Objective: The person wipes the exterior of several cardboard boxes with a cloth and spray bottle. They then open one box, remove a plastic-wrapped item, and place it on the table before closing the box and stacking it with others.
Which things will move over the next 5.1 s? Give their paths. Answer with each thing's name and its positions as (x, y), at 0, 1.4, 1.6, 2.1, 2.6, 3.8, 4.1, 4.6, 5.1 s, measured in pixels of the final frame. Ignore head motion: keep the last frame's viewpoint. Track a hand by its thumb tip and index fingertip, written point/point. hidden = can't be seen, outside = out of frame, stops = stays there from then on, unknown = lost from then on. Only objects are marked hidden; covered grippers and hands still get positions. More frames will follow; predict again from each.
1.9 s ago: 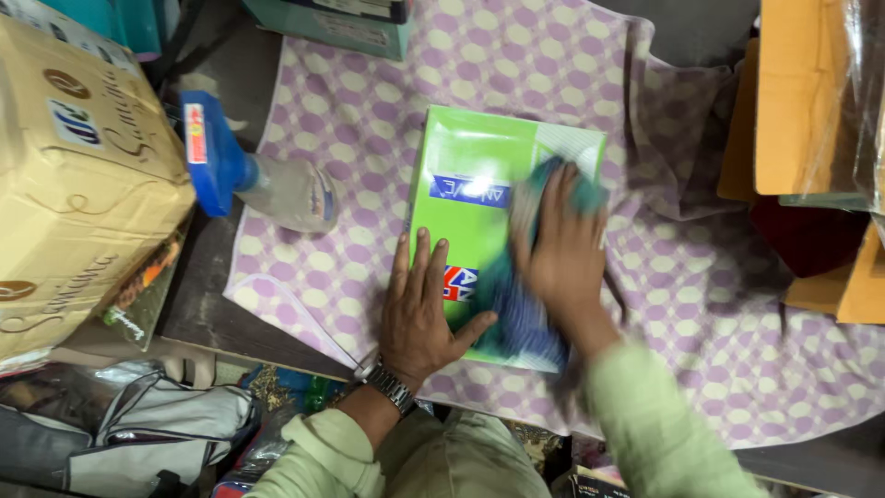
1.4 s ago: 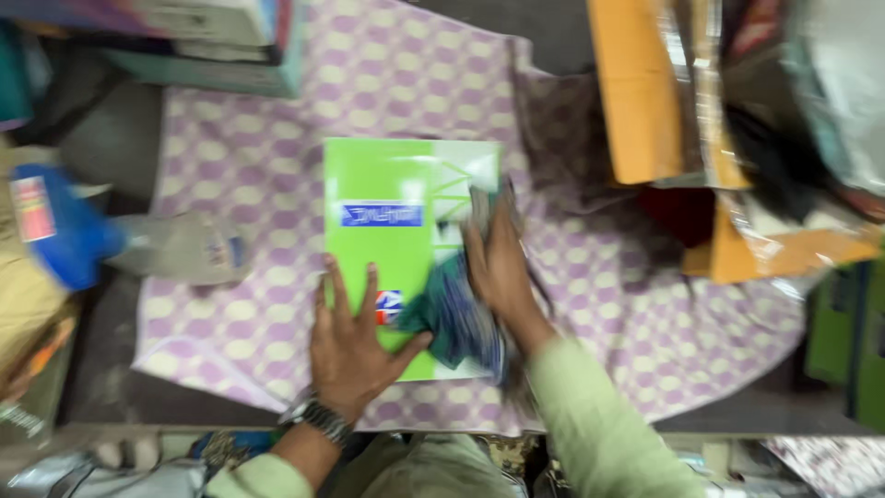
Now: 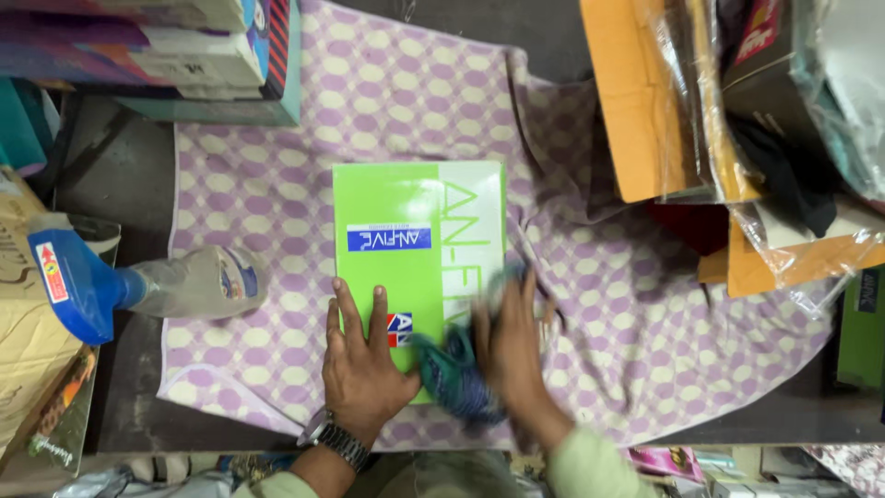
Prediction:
green AN-FIVE box: (420, 277) (421, 269) (427, 271) (479, 319) outside (543, 360) (537, 375) (497, 380) (452, 397)
teal patterned wiping cloth: (467, 362) (471, 396) (474, 397) (509, 425) (752, 449) (564, 402) (538, 371) (747, 432) (517, 353)
left hand: (426, 361)/(377, 287) (428, 358)/(366, 295) (418, 333)/(330, 288) (424, 429)/(381, 358) outside/(394, 484) (453, 455)/(435, 363) (433, 430)/(396, 382) (409, 457)/(405, 415) (388, 452)/(334, 417)
right hand: (479, 306)/(510, 271) (487, 383)/(516, 343) (494, 365)/(521, 331) (580, 349)/(566, 326) outside/(685, 438) (585, 368)/(604, 306) (545, 354)/(586, 331) (744, 430)/(711, 390) (447, 332)/(476, 282)

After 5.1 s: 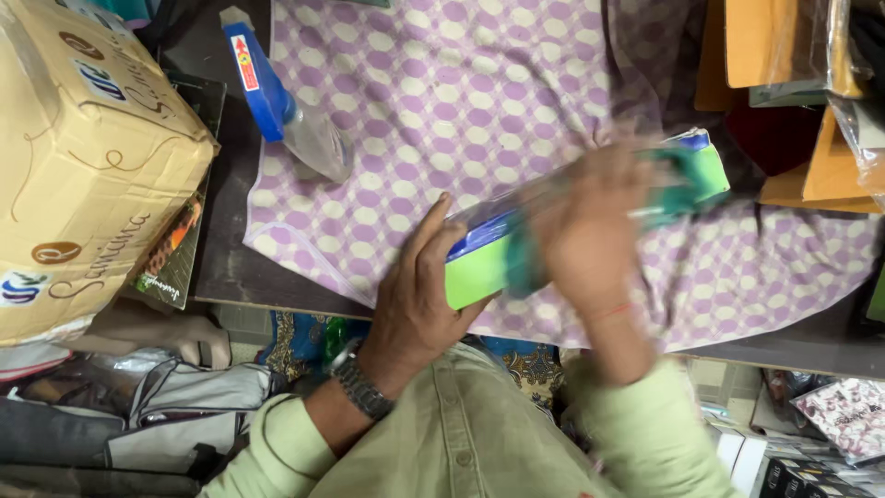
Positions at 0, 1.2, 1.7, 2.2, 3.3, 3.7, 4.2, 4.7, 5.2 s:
green AN-FIVE box: (567, 221) (604, 200) (605, 226) (561, 284) (633, 304) (555, 243) (499, 204) (482, 211) (471, 211)
teal patterned wiping cloth: (615, 208) (510, 233) (529, 215) (793, 304) (509, 317) (758, 253) (518, 248) (480, 282) (454, 304)
left hand: (488, 284)/(460, 223) (461, 287)/(435, 209) (463, 290)/(449, 244) (467, 332)/(473, 223) (504, 372)/(504, 323) (523, 187)/(478, 129) (409, 252)/(402, 231) (420, 326)/(396, 313) (405, 324)/(390, 306)
right hand: (544, 187)/(582, 137) (491, 245)/(521, 232) (456, 300)/(454, 234) (645, 338)/(695, 242) (518, 355)/(540, 307) (779, 257)/(745, 227) (462, 269)/(461, 221) (478, 310)/(467, 264) (465, 343)/(441, 301)

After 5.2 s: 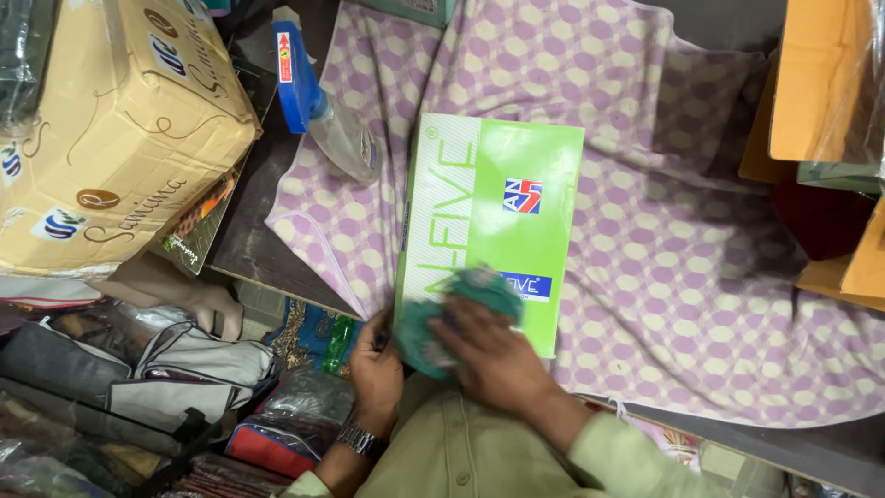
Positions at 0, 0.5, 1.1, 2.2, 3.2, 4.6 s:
green AN-FIVE box: (491, 235) (496, 254) (593, 179) (630, 89) stops
dented lime-green AN-FIVE box: hidden hidden hidden outside outside (573, 245)
teal patterned wiping cloth: (454, 318) (580, 329) (663, 312) (733, 337) outside (691, 318)
clear spray bottle with blue head: (325, 118) (325, 118) (325, 118) hidden hidden (369, 192)
left hand: (405, 329)/(396, 309) (443, 316)/(431, 301) (483, 219)/(492, 193) (618, 307)/(619, 252) outside (405, 165)/(381, 142)
right hand: (456, 358)/(442, 313) (571, 331)/(574, 305) (657, 314)/(678, 271) (743, 326)/(775, 313) outside (710, 321)/(732, 289)

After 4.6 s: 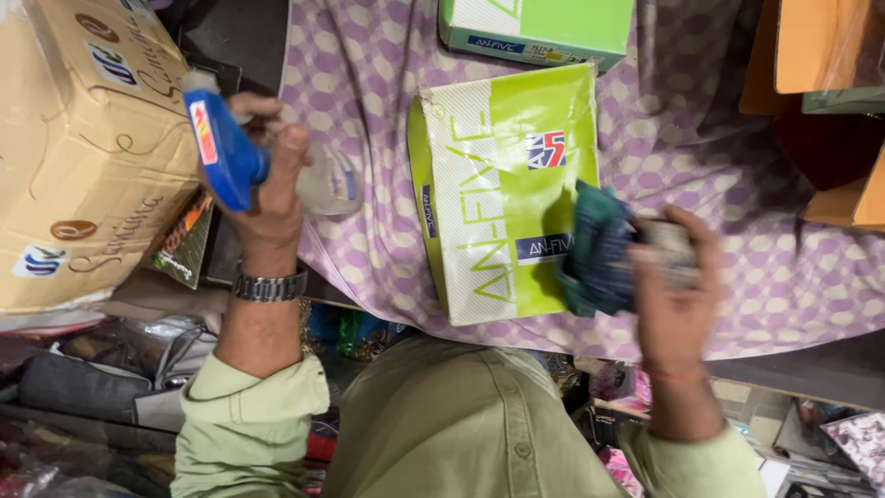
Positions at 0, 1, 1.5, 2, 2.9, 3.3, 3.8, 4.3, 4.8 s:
teal patterned wiping cloth: (615, 256) (654, 261) (624, 237) (495, 244) (457, 195) (471, 136) (552, 186) (553, 167) (574, 176)
clear spray bottle with blue head: (270, 163) (405, 403) (244, 239) (263, 139) (253, 147) stops
left hand: (301, 131)/(277, 109) (427, 422)/(393, 396) (289, 207)/(289, 200) (317, 129)/(276, 95) (433, 263)/(421, 236) (438, 265)/(418, 235) (419, 253)/(413, 227) (441, 254)/(425, 236) (444, 249)/(429, 229)
right hand: (631, 257)/(652, 223) (674, 256)/(686, 242) (633, 225)/(650, 202) (494, 282)/(471, 246) (444, 194)/(436, 149) (460, 143)/(448, 102) (527, 180)/(526, 132) (533, 160)/(541, 102) (547, 183)/(553, 127)

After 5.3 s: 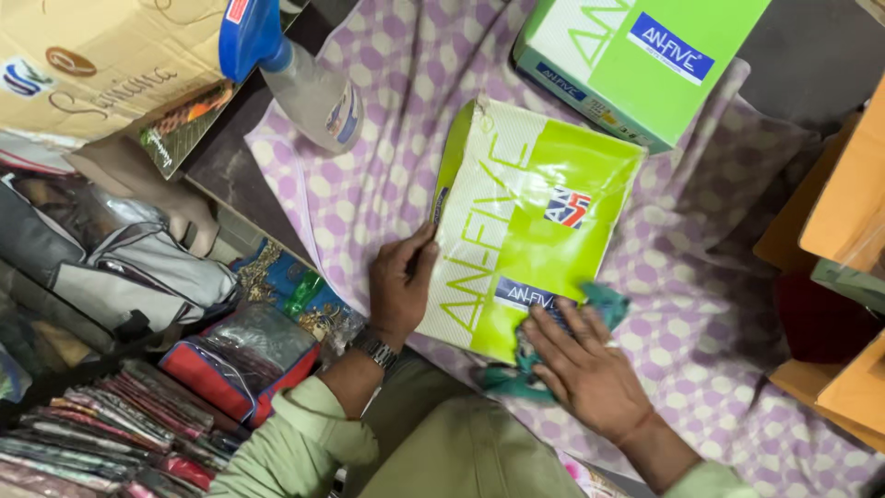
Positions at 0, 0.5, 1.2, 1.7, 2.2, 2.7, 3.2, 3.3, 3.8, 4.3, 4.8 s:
dented lime-green AN-FIVE box: (526, 235) (536, 221) (532, 230) (532, 226) (517, 248) (535, 250) (561, 282) (533, 283) (538, 236) (475, 241) (496, 229)
teal patterned wiping cloth: (553, 346) (538, 323) (464, 294) (480, 182) (493, 153) (577, 279) (655, 310) (693, 256) (440, 271) (660, 141) (541, 208)
left hand: (432, 241)/(435, 223) (448, 236)/(438, 225) (443, 232)/(431, 218) (416, 221)/(431, 227) (449, 276)/(422, 238) (468, 300)/(445, 242) (427, 319)/(456, 250) (421, 327)/(449, 257) (396, 323)/(341, 208) (394, 311)/(322, 193) (386, 320)/(335, 202)
right hand: (521, 367)/(512, 319) (495, 359)/(478, 330) (429, 338)/(414, 310) (469, 229)/(483, 173) (518, 151)/(542, 110) (593, 317)/(614, 294) (653, 325)/(676, 294) (653, 298)/(678, 262) (411, 295)/(429, 265) (584, 192)/(610, 141) (480, 222)/(488, 192)

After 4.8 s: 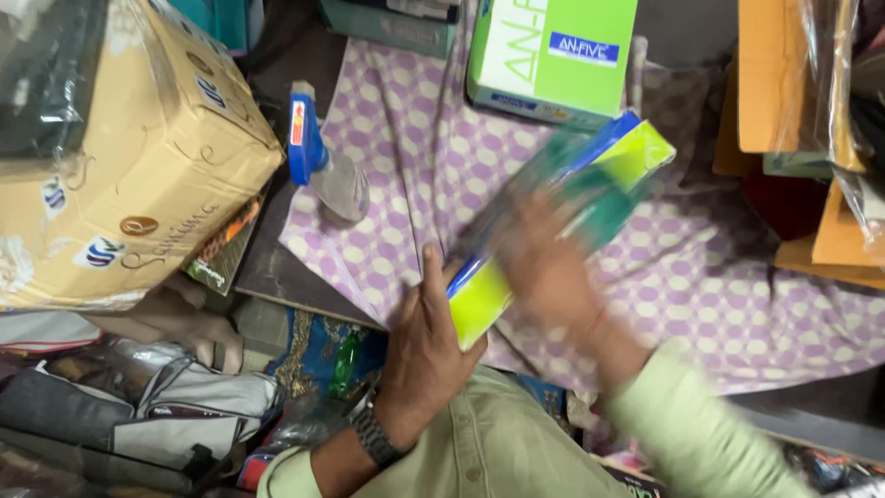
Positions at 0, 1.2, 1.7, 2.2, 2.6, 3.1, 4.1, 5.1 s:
dented lime-green AN-FIVE box: (560, 221) (579, 217) (574, 218) (579, 219) (566, 232) (556, 240) (594, 216) (655, 290)
teal patterned wiping cloth: (567, 201) (493, 257) (467, 273) (493, 251) (481, 267) (593, 169) (664, 159) (530, 314)
left hand: (484, 331)/(428, 250) (490, 334)/(451, 254) (496, 338)/(442, 242) (484, 335)/(452, 266) (489, 336)/(435, 271) (488, 337)/(397, 249) (634, 268)/(603, 164) (556, 359)/(481, 256)
right hand: (524, 229)/(521, 204) (515, 264)/(526, 214) (500, 316)/(498, 254) (526, 277)/(502, 236) (518, 284)/(504, 242) (567, 213)/(571, 166) (693, 170)/(665, 156) (575, 343)/(579, 279)

